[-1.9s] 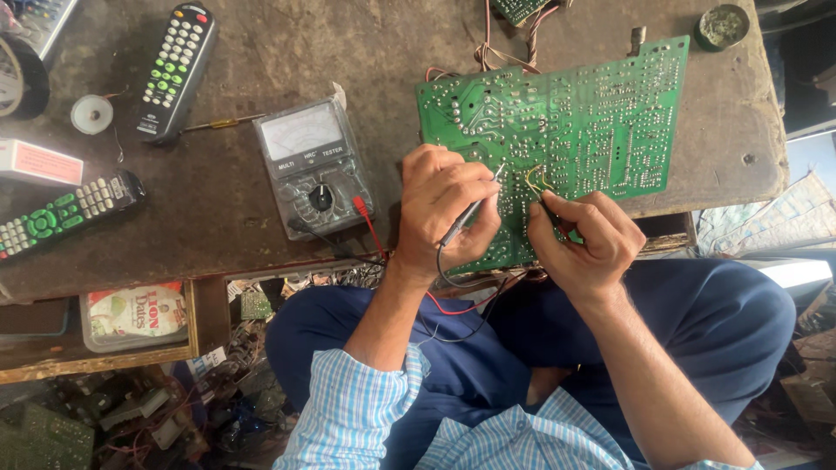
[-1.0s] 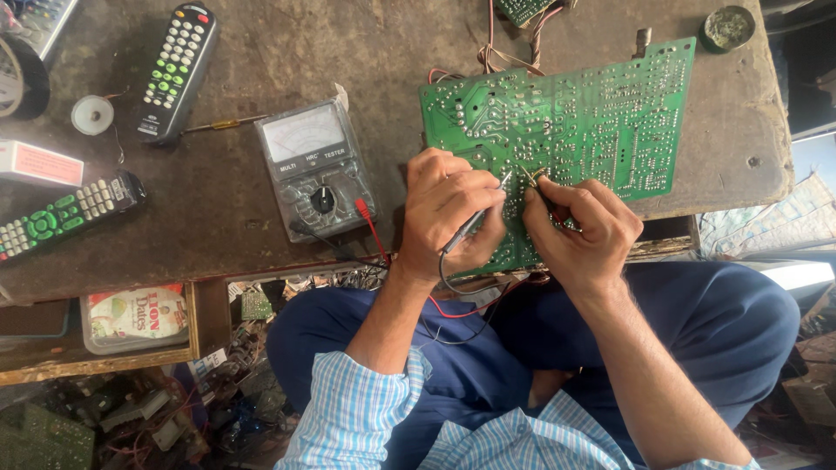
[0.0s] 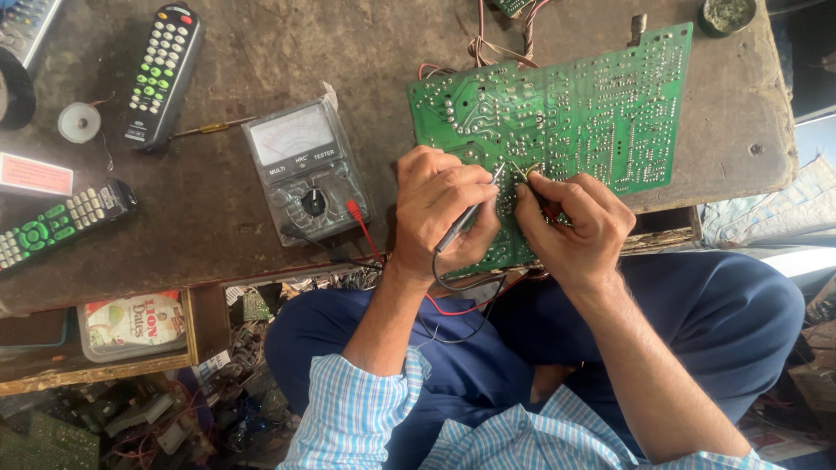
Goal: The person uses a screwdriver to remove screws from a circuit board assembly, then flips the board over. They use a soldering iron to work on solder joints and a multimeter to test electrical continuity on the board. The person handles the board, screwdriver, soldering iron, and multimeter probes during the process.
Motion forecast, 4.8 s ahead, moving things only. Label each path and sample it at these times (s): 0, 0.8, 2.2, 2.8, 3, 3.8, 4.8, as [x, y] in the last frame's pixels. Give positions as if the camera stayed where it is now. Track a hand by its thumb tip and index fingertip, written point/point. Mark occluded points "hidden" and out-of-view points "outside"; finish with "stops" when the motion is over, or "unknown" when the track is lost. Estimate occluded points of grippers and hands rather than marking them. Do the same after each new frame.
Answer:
multimeter probe with red lead: [542, 200] [536, 204] [545, 215] stops
right hand: [524, 185]/[535, 176] [517, 190]/[527, 180] [526, 199]/[535, 191] stops

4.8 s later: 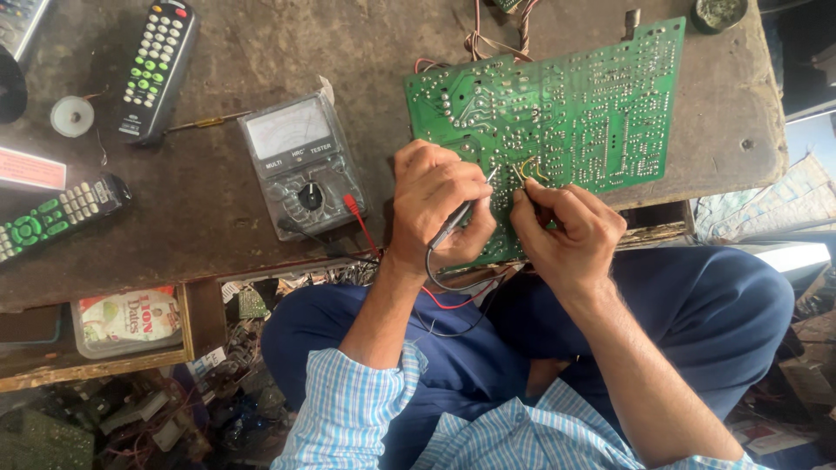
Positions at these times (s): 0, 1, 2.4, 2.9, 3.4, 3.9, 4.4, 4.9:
multimeter probe with black lead: [460, 213] [477, 219] [442, 216] hidden hidden hidden hidden [436, 297]
multimeter probe with red lead: [539, 209] [560, 170] hidden hidden hidden hidden hidden [668, 242]
left hand: [485, 196]/[483, 191] [498, 202]/[498, 199] [468, 201]/[467, 195] [434, 146]/[435, 135] [421, 118]/[424, 105] [429, 112]/[435, 98] [456, 108]/[450, 89] [458, 273]/[447, 261]
right hand: [520, 192]/[529, 184] [549, 171]/[549, 153] [492, 209]/[480, 173] [477, 181]/[475, 174] [469, 179]/[475, 173] [475, 177]/[477, 173] [532, 194]/[532, 170] [640, 225]/[661, 216]

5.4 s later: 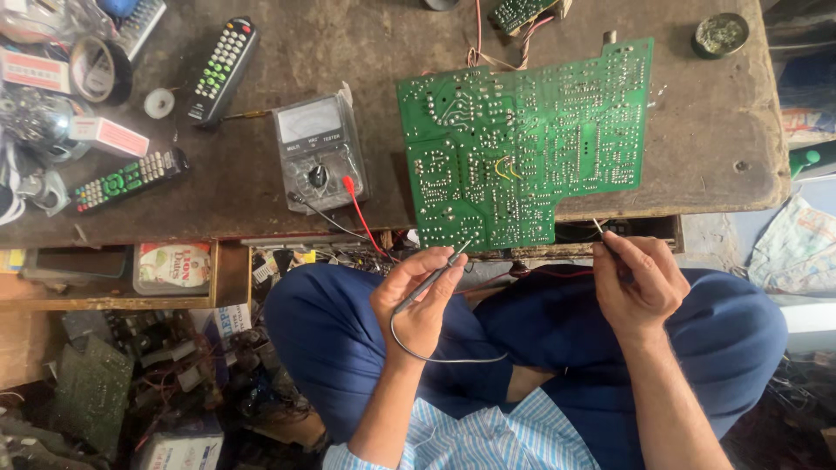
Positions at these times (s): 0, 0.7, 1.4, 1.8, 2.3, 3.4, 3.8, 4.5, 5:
multimeter probe with black lead: [427, 282] [448, 202] [500, 149] [511, 159] [515, 163] [517, 153] [519, 154] [520, 159] [490, 188]
multimeter probe with red lead: [614, 253] [565, 187] [576, 144] [575, 143] [569, 141] [577, 142] [575, 144] [570, 149] [644, 162]
left hand: [455, 273]/[444, 264] [476, 190]/[463, 169] [524, 129]/[516, 115] [533, 141]/[531, 130] [534, 147]/[535, 135] [537, 137]/[533, 123] [537, 136]/[536, 122] [538, 139]/[539, 126] [514, 167]/[504, 153]
right hand: [601, 238]/[611, 232] [548, 174]/[562, 159] [561, 132]/[576, 132] [561, 132]/[574, 133] [553, 132]/[565, 119] [566, 135]/[577, 126] [559, 138]/[572, 132] [555, 144]/[565, 136] [634, 164]/[639, 151]

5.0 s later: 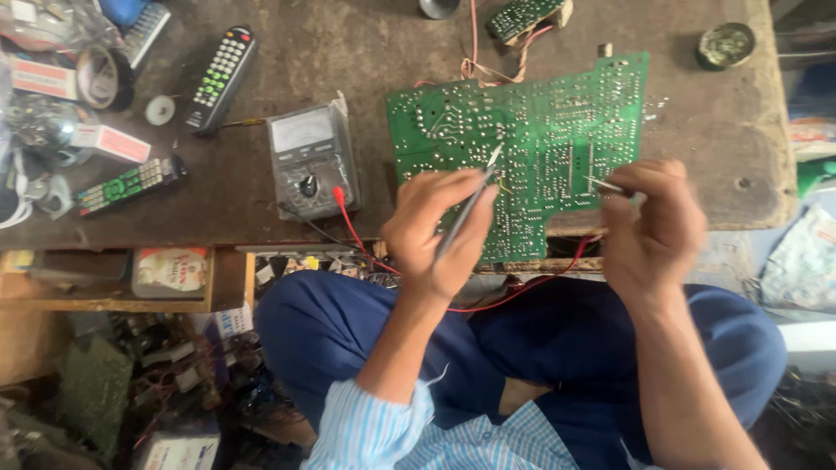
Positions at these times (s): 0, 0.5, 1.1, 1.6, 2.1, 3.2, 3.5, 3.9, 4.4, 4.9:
multimeter probe with black lead: [464, 213] [326, 343] [351, 330] [419, 299] [441, 282] [443, 271] [430, 273] [412, 248] [419, 265] [433, 270]
multimeter probe with red lead: [620, 191] hidden hidden [545, 284] [535, 261] [549, 255] [526, 255] [493, 254] [507, 246] [519, 239]
left hand: [489, 192]/[476, 179] [366, 319]/[324, 311] [385, 310]/[350, 302] [441, 284]/[424, 277] [461, 264]/[451, 261] [465, 252]/[453, 249] [446, 258]/[439, 253] [426, 242]/[414, 231] [442, 253]/[432, 245] [456, 249]/[446, 243]
right hand: [610, 192]/[616, 179] outside outside [532, 278]/[543, 267] [522, 249]/[531, 239] [538, 248]/[551, 233] [522, 270]/[534, 247] [483, 290]/[485, 258] [509, 285]/[505, 254] [512, 238]/[515, 220]

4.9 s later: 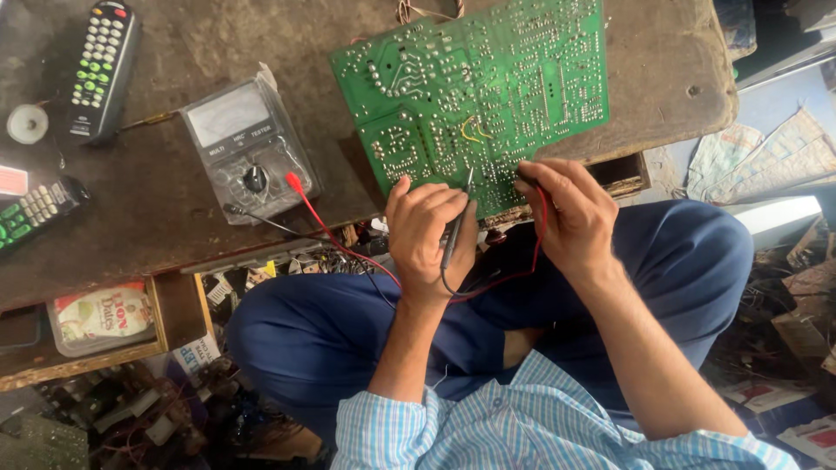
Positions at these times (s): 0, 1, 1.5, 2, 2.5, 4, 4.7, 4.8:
multimeter probe with red lead: [530, 180] [538, 192] [547, 171] [547, 171] [549, 170] [543, 172] [543, 176] [537, 170]
right hand: [521, 181]/[525, 161] [532, 187]/[537, 172] [536, 170]/[542, 160] [540, 167]/[546, 158] [541, 168]/[547, 159] [534, 171]/[540, 162] stops

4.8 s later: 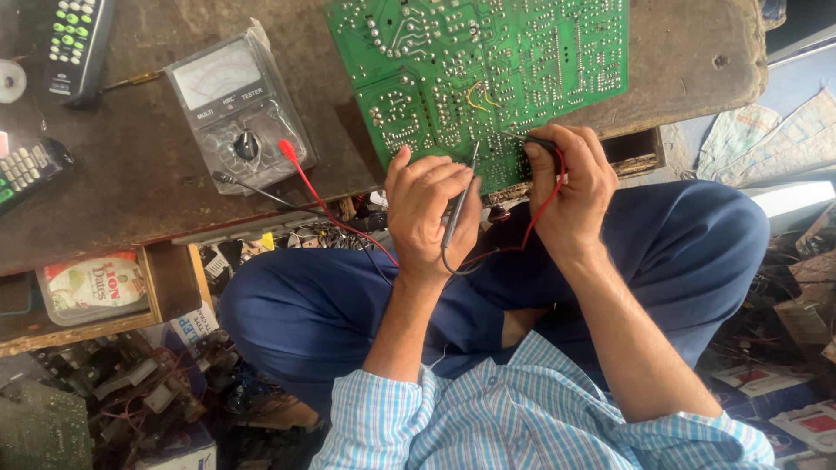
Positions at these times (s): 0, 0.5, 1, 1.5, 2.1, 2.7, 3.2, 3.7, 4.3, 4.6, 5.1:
multimeter probe with black lead: [458, 205] [459, 206] [446, 206] [432, 201] [440, 204] [434, 209] stops
multimeter probe with red lead: [541, 142] [541, 144] [578, 200] [539, 204] [538, 192] [509, 184] [502, 176] stops
left hand: [476, 180]/[468, 175] [477, 179]/[469, 177] [468, 182]/[453, 181] [451, 179]/[439, 165] [460, 179]/[451, 168] stops
right hand: [534, 142]/[541, 130] [535, 144]/[541, 129] [565, 191]/[571, 181] [526, 204]/[540, 197] [524, 186]/[537, 175] [495, 174]/[507, 170] [486, 166]/[500, 161] stops

